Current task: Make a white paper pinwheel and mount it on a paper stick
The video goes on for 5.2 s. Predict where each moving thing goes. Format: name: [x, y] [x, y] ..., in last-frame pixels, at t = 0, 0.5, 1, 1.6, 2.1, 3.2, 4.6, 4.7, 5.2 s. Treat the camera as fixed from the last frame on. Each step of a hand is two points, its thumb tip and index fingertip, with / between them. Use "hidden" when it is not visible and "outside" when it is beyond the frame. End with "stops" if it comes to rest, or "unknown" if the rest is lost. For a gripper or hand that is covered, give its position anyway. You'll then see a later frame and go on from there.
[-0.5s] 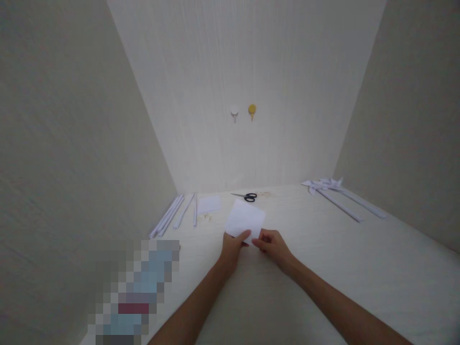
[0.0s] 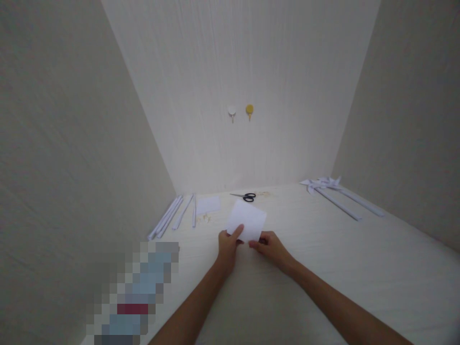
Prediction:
left hand: [243, 226]/[242, 226] [247, 228]/[247, 231] [255, 235]/[252, 231] [249, 230]/[247, 233] [248, 228]/[246, 231] [247, 228]/[243, 223] [247, 227]/[245, 224] [247, 227]/[245, 223] [240, 224]/[238, 222]
right hand: [248, 243]/[250, 248] [261, 225]/[266, 232] [258, 226]/[263, 236] [252, 233]/[258, 248] [253, 238]/[253, 247] [249, 246]/[251, 247] [255, 240]/[250, 236] stops

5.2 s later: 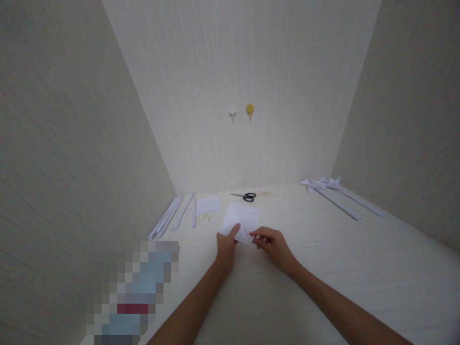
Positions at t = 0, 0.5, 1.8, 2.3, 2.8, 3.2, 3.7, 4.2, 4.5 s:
white paper pinwheel sheet: [241, 222] [246, 224] [251, 229] [253, 230] [254, 242] [252, 239] [240, 230] [244, 229] [246, 229]
left hand: [240, 224]/[238, 222] [247, 228]/[243, 228] [253, 233]/[252, 233] [255, 235]/[255, 233] [254, 242]/[251, 232] [252, 240]/[246, 229] [241, 227]/[235, 221] [246, 229]/[240, 223] [249, 230]/[244, 227]
right hand: [252, 240]/[248, 237] [255, 232]/[255, 235] [255, 231]/[258, 234] [257, 230]/[262, 232] [256, 241]/[260, 228] [257, 235]/[261, 214] [255, 239]/[257, 231] [251, 239]/[253, 240] [254, 232]/[256, 239]

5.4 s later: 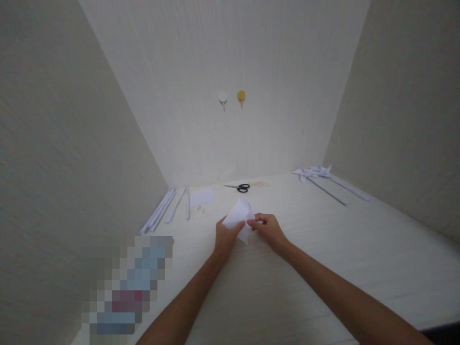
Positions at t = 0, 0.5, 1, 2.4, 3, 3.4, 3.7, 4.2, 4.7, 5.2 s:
white paper pinwheel sheet: [241, 219] [245, 220] [245, 221] [250, 251] [245, 232] [243, 224] [240, 221] [240, 222] [243, 224] [244, 224]
left hand: [245, 222]/[241, 218] [246, 223]/[242, 221] [244, 222]/[242, 215] [247, 251]/[250, 232] [241, 231]/[237, 219] [239, 223]/[232, 216] [235, 220]/[228, 215] [238, 221]/[231, 216] [243, 224]/[236, 218] [243, 224]/[236, 218]
right hand: [249, 221]/[252, 229] [249, 221]/[257, 217] [251, 221]/[261, 213] [254, 250]/[252, 226] [251, 225]/[255, 216] [254, 218]/[252, 206] [255, 224]/[247, 227] [249, 226]/[250, 228] stops

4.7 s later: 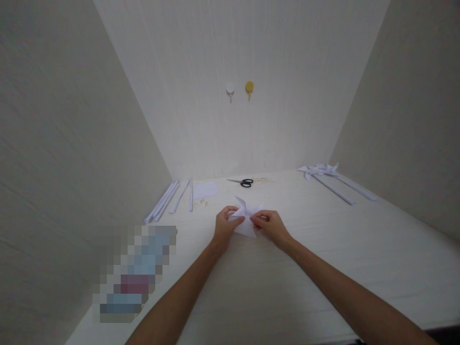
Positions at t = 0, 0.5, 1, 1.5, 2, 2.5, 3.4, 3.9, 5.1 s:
white paper pinwheel sheet: [246, 218] [246, 218] [247, 216] [248, 217] [249, 217] [251, 221] [250, 226] [240, 211] [246, 212]
left hand: [245, 218]/[238, 212] [246, 218]/[239, 211] [246, 218]/[239, 211] [247, 219]/[240, 212] [249, 219]/[241, 212] [251, 222]/[244, 212] [250, 226]/[244, 210] [238, 211]/[231, 204] [246, 216]/[239, 207]
right hand: [249, 218]/[252, 221] [249, 219]/[251, 222] [250, 218]/[251, 220] [249, 217]/[252, 220] [250, 217]/[255, 219] [253, 218]/[264, 205] [253, 223]/[260, 206] [251, 229]/[249, 225] [249, 217]/[250, 222]

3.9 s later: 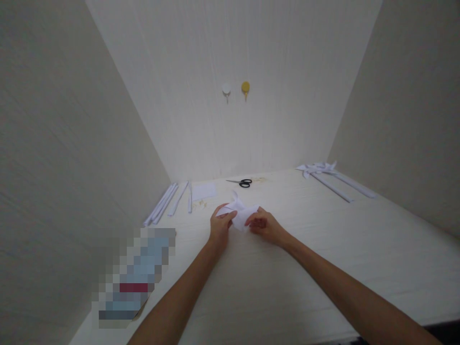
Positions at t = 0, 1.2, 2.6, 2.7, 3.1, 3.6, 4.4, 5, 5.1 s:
left hand: [237, 211]/[230, 205] [245, 216]/[238, 208] stops
right hand: [250, 229]/[249, 225] [248, 217]/[249, 222] stops

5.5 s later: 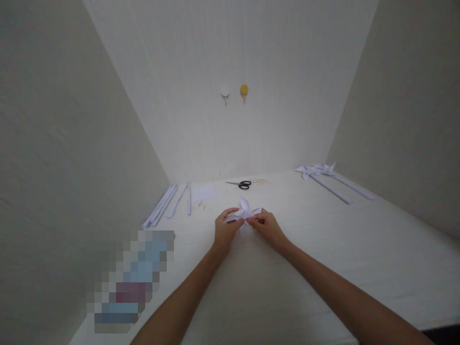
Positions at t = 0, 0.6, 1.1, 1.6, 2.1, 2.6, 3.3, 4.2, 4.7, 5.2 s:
white paper pinwheel sheet: [245, 216] [248, 217] [248, 217] [249, 217] [249, 217] [249, 218] [243, 222] [230, 250] stops
left hand: [246, 220]/[239, 210] [246, 224]/[242, 213] [247, 223]/[242, 212] [247, 223]/[240, 211] [247, 223]/[241, 213] [247, 223]/[240, 212] [240, 226]/[237, 214] [223, 253]/[232, 236] [216, 250]/[229, 233] [220, 250]/[231, 232]
right hand: [247, 219]/[248, 225] [248, 222]/[256, 207] [249, 221]/[259, 208] [250, 221]/[260, 208] [250, 221]/[259, 208] [249, 221]/[259, 208] [262, 205]/[261, 209] [211, 207]/[213, 209] [203, 209]/[204, 209] [200, 196]/[200, 198]

